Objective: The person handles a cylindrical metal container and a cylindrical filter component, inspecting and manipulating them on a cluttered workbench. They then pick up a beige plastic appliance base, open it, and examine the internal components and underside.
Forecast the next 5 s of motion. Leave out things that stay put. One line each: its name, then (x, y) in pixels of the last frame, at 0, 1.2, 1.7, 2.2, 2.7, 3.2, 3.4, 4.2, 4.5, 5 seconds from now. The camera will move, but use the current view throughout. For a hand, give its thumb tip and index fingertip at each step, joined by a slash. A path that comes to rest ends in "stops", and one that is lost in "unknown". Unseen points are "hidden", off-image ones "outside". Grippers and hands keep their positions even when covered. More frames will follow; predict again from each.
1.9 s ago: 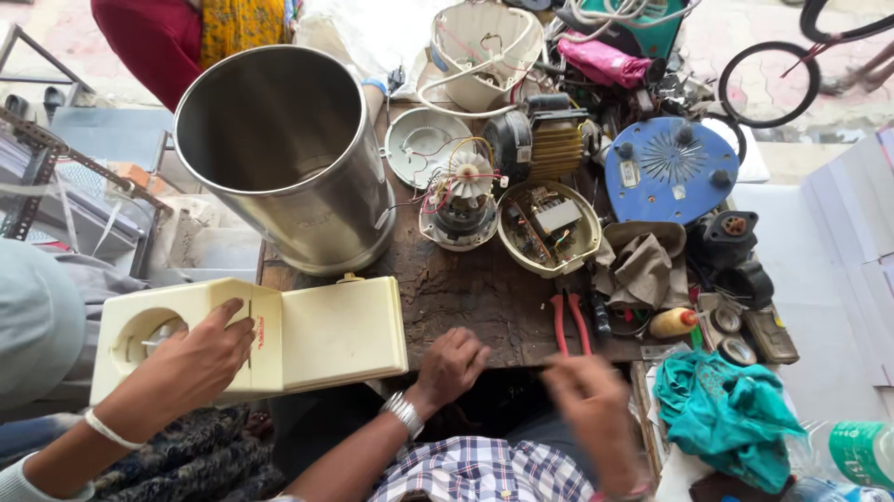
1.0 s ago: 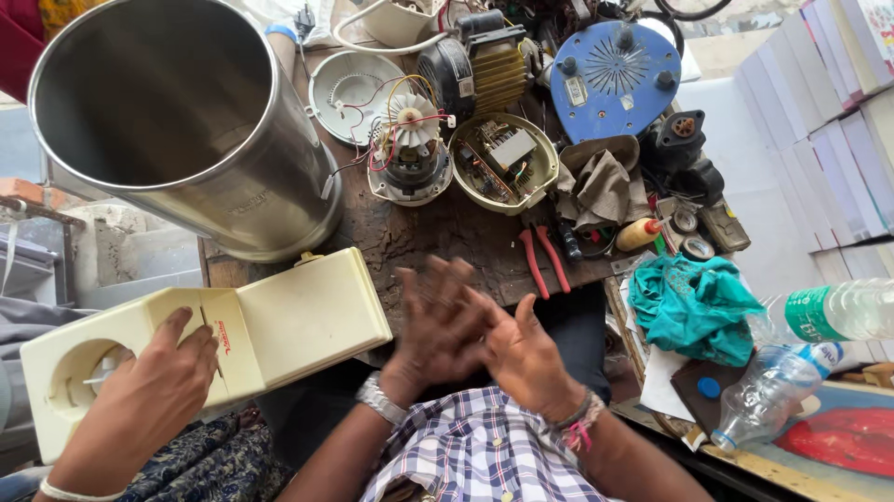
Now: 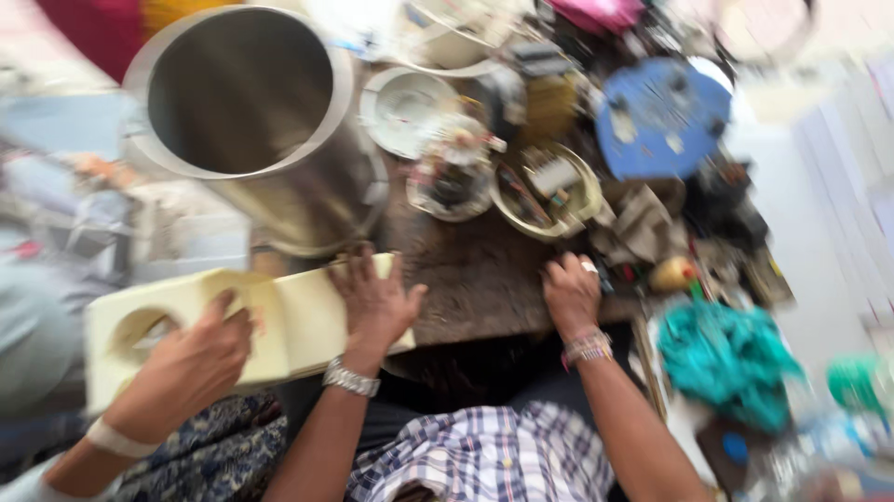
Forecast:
left hand: (420, 287)/(395, 251) (419, 254)/(399, 250) (414, 257)/(395, 253) (409, 280)/(393, 276) (396, 270)/(376, 268) (397, 260)/(386, 266) (394, 261)/(378, 262) (335, 254)/(336, 249) (333, 256)/(332, 254) (356, 261)/(338, 261)
right hand: (539, 273)/(546, 271) (494, 277)/(491, 267) (490, 278)/(489, 273) (483, 287)/(484, 281) (480, 288)/(480, 282) (485, 280)/(486, 274) (478, 279)/(478, 273) (482, 285)/(483, 279) stops

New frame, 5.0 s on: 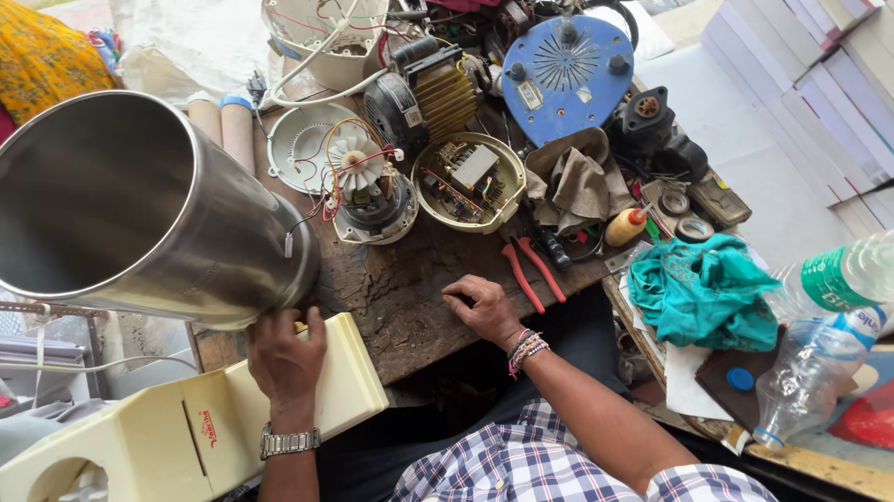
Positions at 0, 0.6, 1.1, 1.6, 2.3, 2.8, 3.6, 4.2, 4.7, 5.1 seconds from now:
left hand: (311, 313)/(293, 318) (289, 316)/(288, 309) (303, 299)/(292, 307) (305, 303)/(301, 311) (307, 291)/(302, 300) (304, 300)/(306, 312) (308, 299)/(308, 310) (299, 308)/(295, 318) (294, 310)/(288, 320) (296, 313)/(289, 322)
right hand: (446, 299)/(448, 293) (445, 298)/(446, 291) (444, 293)/(444, 286) (412, 268)/(405, 264) (447, 264)/(445, 258) (444, 270)/(448, 266) (451, 268)/(448, 259) (670, 179)/(672, 173) (695, 186)/(697, 182) (717, 181)/(716, 176)

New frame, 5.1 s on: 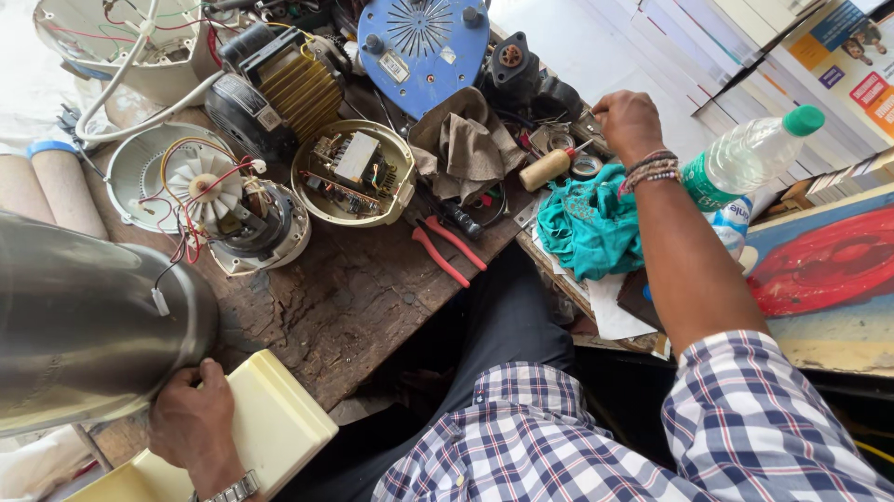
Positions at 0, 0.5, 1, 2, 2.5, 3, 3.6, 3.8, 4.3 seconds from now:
cream plastic mixer grinder base: (203, 460) (203, 460) (203, 460) (203, 460) (203, 460) (160, 489) outside outside (316, 405)
left hand: (206, 364)/(203, 376) (204, 365)/(196, 373) (211, 347)/(211, 362) (235, 381)/(236, 380) outside outside outside outside (237, 320)/(251, 321)
right hand: (589, 113)/(588, 109) (558, 183)/(542, 162) (511, 183)/(503, 158) (355, 310)/(358, 302) (289, 359)/(280, 310) (244, 381)/(249, 331) (317, 416)/(284, 347) (353, 433)/(302, 344) (371, 435)/(345, 410)

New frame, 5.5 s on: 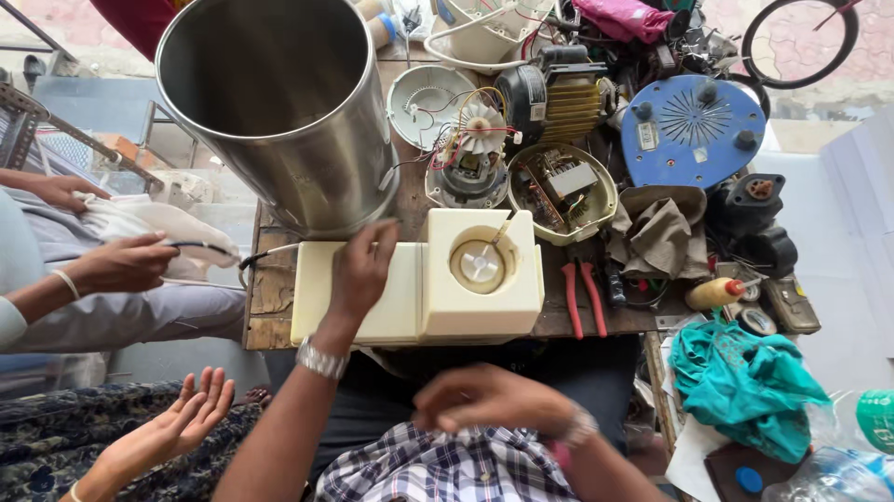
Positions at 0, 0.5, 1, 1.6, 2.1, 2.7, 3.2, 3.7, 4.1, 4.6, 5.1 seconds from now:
left hand: (395, 234)/(397, 225) (405, 268)/(381, 231) (406, 268)/(381, 229) (404, 251)/(392, 273) (399, 249)/(391, 265) (399, 250)/(390, 265) (398, 250)/(388, 267) (394, 250)/(384, 268) (391, 251)/(381, 262) (373, 252)/(352, 237) (373, 68)/(392, 68)
right hand: (450, 418)/(426, 404) (552, 327)/(563, 307) (489, 242)/(492, 225) (498, 245)/(495, 228) (497, 250)/(492, 234) (502, 244)/(494, 219) (509, 245)/(513, 234) (500, 248)/(493, 226) (490, 251)/(487, 230) (500, 250)/(534, 197) (515, 238)/(527, 193)

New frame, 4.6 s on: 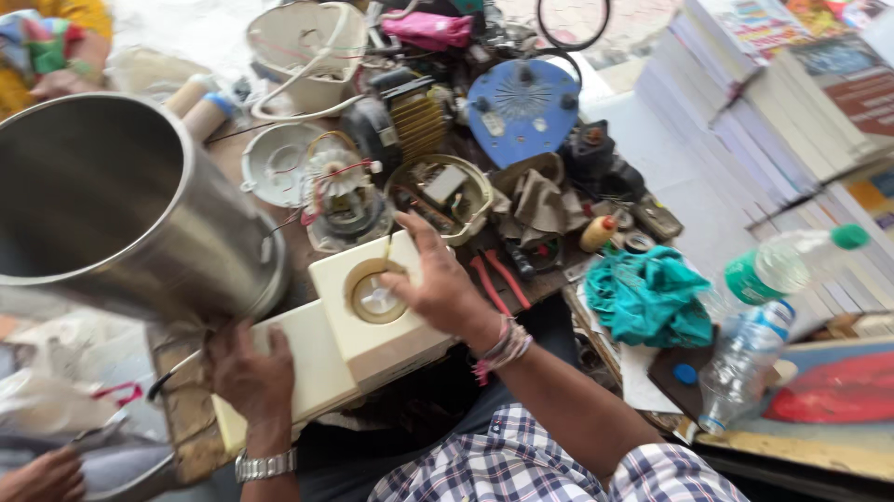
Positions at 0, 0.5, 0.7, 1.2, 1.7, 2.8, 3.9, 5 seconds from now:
cream plastic mixer grinder base: (335, 342) (342, 331) (339, 330) (350, 354) (385, 340) (411, 312) (423, 237) (417, 241)
left hand: (280, 326)/(253, 320) (183, 159)/(215, 148) (248, 231)/(266, 198) (227, 385)/(225, 372) (242, 391)/(240, 338) (357, 284)/(327, 192) (366, 300)/(382, 279) (416, 264)/(417, 257)
right hand: (390, 277)/(401, 217) (403, 259)/(399, 214) (405, 263)/(398, 221) (430, 314)/(428, 253) (534, 282)/(515, 256) (451, 385)/(419, 408) (421, 354)/(377, 391) (483, 324)/(477, 318)

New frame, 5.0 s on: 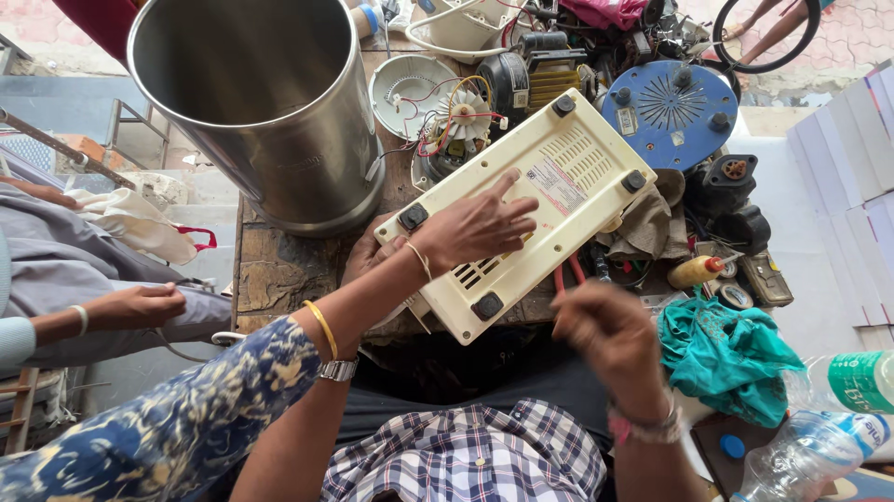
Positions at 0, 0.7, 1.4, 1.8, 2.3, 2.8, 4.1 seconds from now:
left hand: (504, 235)/(508, 229) (404, 242)/(415, 217) (407, 247)/(417, 220) (406, 249)/(417, 222) (406, 248)/(416, 222) (405, 249)/(416, 222) (507, 207)/(523, 157)
right hand: (559, 318)/(554, 310) (541, 189)/(524, 174) (541, 190)/(527, 178) (539, 192)/(524, 180) (542, 190)/(527, 178) (544, 190)/(529, 182) (542, 178)/(544, 168)

